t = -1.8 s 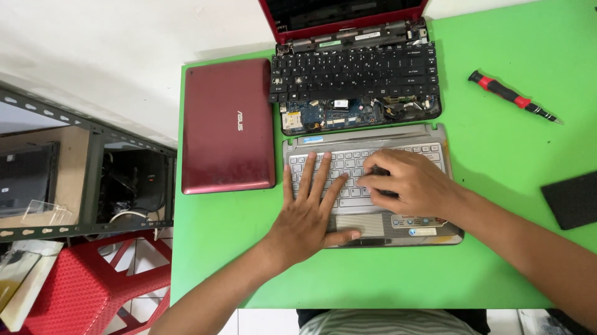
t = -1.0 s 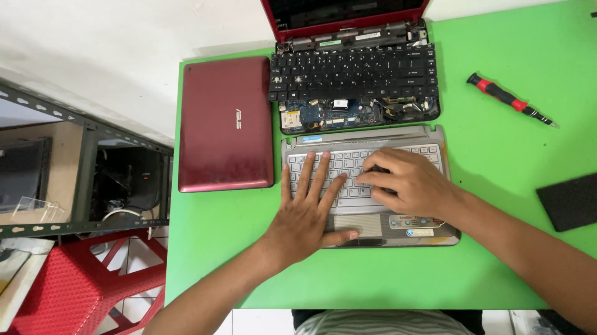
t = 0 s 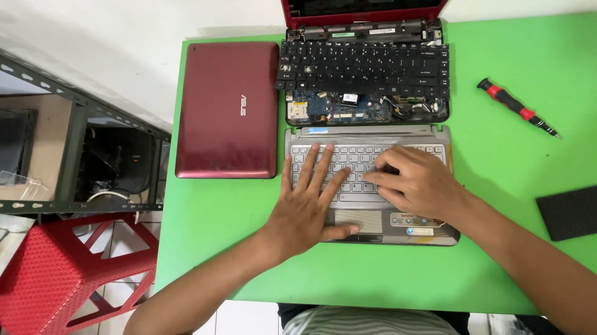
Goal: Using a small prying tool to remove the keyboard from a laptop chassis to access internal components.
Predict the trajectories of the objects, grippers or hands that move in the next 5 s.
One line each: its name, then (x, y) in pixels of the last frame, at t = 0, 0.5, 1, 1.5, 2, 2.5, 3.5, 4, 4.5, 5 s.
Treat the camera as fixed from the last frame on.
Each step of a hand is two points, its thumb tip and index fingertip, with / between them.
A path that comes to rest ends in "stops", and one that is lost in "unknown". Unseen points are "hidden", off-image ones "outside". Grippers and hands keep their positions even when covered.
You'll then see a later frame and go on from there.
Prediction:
small black-handled prying tool: (391, 170) (390, 171) (439, 166) (441, 142) (434, 145) (433, 153) (415, 183) (417, 182) (419, 181) (432, 175)
left hand: (360, 231)/(348, 171) (360, 233)/(347, 171) (348, 205)/(337, 149) (339, 185)/(332, 152) (347, 208)/(326, 177) (347, 204)/(328, 176) (309, 158)/(314, 145) (304, 151)/(309, 144) (303, 152)/(311, 140) (303, 154)/(309, 138)
right hand: (379, 179)/(373, 183) (378, 181)/(372, 183) (410, 150)/(406, 150) (421, 129)/(413, 148) (413, 133)/(407, 149) (405, 141)/(399, 152) (391, 172)/(415, 188) (393, 170)/(411, 185) (395, 170)/(412, 185) (403, 165)/(430, 180)

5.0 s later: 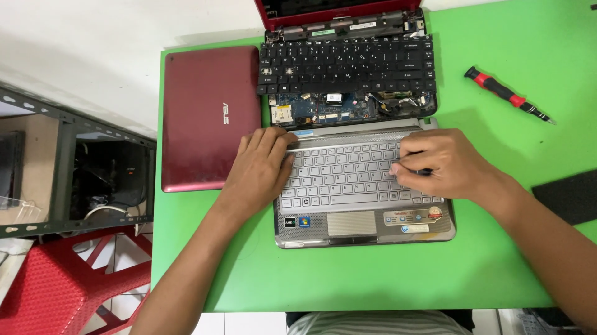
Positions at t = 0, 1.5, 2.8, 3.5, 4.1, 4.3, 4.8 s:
small black-handled prying tool: (422, 172) (428, 169) (443, 163) (448, 159) (449, 165) stops
right hand: (391, 164)/(420, 177) (401, 160)/(429, 173) (413, 161)/(447, 175) (426, 157)/(457, 171) (427, 171)/(467, 179) stops

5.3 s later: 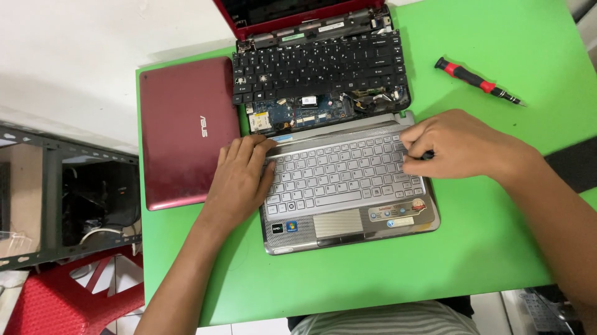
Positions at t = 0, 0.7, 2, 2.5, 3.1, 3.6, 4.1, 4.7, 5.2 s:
small black-handled prying tool: (426, 155) (417, 162) (402, 171) (400, 173) (396, 176) (385, 187) (381, 192) (370, 202) (364, 203)
right hand: (409, 161)/(442, 168) (397, 168)/(431, 172) (379, 176)/(407, 180) (376, 175)/(406, 179) (369, 176)/(394, 184) (356, 187)/(374, 190) (362, 188)/(349, 187) (355, 197)/(337, 194) (348, 193)/(328, 193)

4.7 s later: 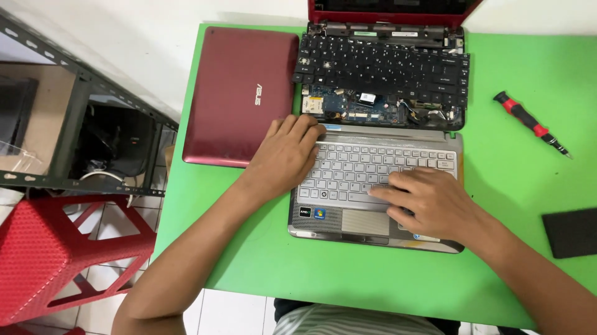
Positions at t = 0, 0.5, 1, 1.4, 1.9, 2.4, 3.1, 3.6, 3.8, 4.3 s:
small black-handled prying tool: (404, 210) (400, 209) (392, 210) stops
left hand: (315, 149)/(322, 132) (316, 149)/(322, 131) (316, 149)/(321, 133) (329, 165)/(339, 159) (344, 180)/(339, 188) (349, 190)/(350, 192) (359, 190)/(357, 187) (359, 186)/(351, 188) stops
right hand: (390, 201)/(372, 194) (386, 196)/(366, 190) (380, 195)/(360, 191) (379, 195)/(360, 191) (375, 197)/(362, 193) (375, 198)/(363, 195) (375, 196)/(363, 194) stops

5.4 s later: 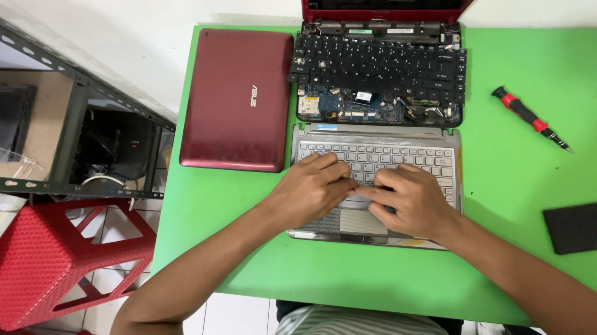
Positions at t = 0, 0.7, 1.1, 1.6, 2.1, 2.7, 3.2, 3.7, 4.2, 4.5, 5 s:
small black-handled prying tool: (389, 209) (387, 209) (407, 196) (405, 197) (404, 196) (407, 194) stops
left hand: (358, 188)/(349, 189) (356, 186)/(349, 187) (349, 202)/(363, 183) (354, 203)/(354, 185) (381, 257)/(359, 192) (385, 255)/(363, 189) (388, 259)/(365, 193) (382, 251)/(358, 189) (384, 247)/(358, 185) (385, 257)/(360, 189) (357, 214)/(336, 175)
right hand: (373, 193)/(359, 192) (372, 192)/(361, 193) (394, 176)/(372, 175) (396, 178)/(371, 178) (394, 178)/(371, 176) (394, 177)/(370, 174) stops

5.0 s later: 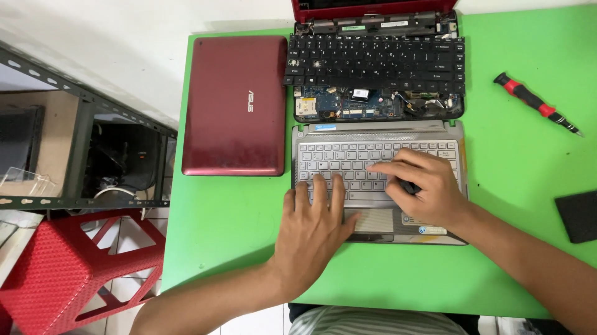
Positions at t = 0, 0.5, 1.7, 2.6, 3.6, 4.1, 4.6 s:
small black-handled prying tool: (409, 187) (408, 189) (407, 189) (393, 196) (351, 192) stops
left hand: (360, 213)/(335, 176) (362, 215)/(336, 176) (311, 219)/(307, 199) (330, 225)/(326, 195) (308, 216)/(307, 195) (316, 218)/(310, 197) (313, 218)/(306, 193)
right hand: (393, 172)/(371, 169) (392, 173)/(370, 170) (389, 174)/(369, 171) (377, 189)/(359, 183) (342, 207)/(327, 193) stops

